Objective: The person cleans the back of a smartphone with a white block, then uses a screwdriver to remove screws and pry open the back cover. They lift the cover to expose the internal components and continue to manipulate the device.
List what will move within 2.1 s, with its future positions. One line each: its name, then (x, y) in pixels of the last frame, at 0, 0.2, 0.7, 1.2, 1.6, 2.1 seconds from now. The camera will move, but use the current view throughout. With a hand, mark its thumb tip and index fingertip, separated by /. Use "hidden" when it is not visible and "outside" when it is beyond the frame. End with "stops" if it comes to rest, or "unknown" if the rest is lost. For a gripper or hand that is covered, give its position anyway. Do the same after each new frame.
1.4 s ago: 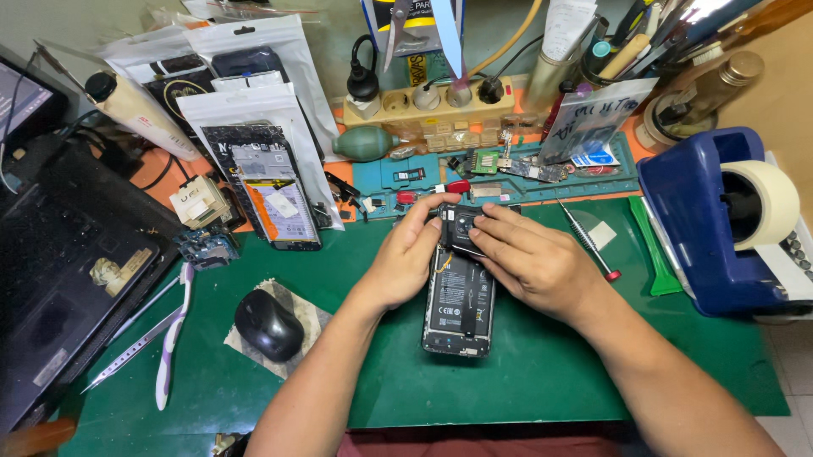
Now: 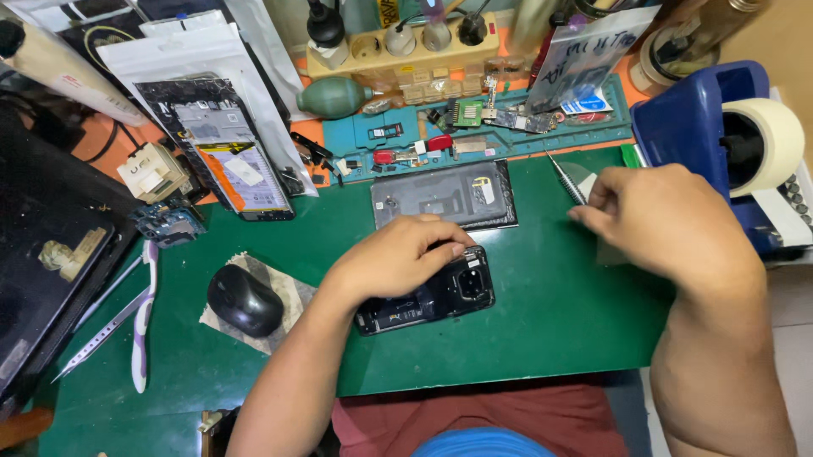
precision screwdriver with red cap: (572, 188) (576, 197) (572, 253) (542, 302) (567, 247) (578, 228)
black inner motherboard cover: (466, 277) (468, 276) (475, 288) (475, 289) (439, 238) (427, 195)
left hand: (459, 248)/(472, 247) (488, 297)/(470, 239) (456, 331)/(460, 264) (462, 332)/(462, 262) (438, 280)/(435, 210) (423, 234)/(417, 186)
right hand: (579, 215)/(608, 221) (567, 215)/(603, 209) (596, 266)/(608, 256) (572, 300)/(579, 284) (589, 248)/(594, 241) (573, 214)/(581, 196)

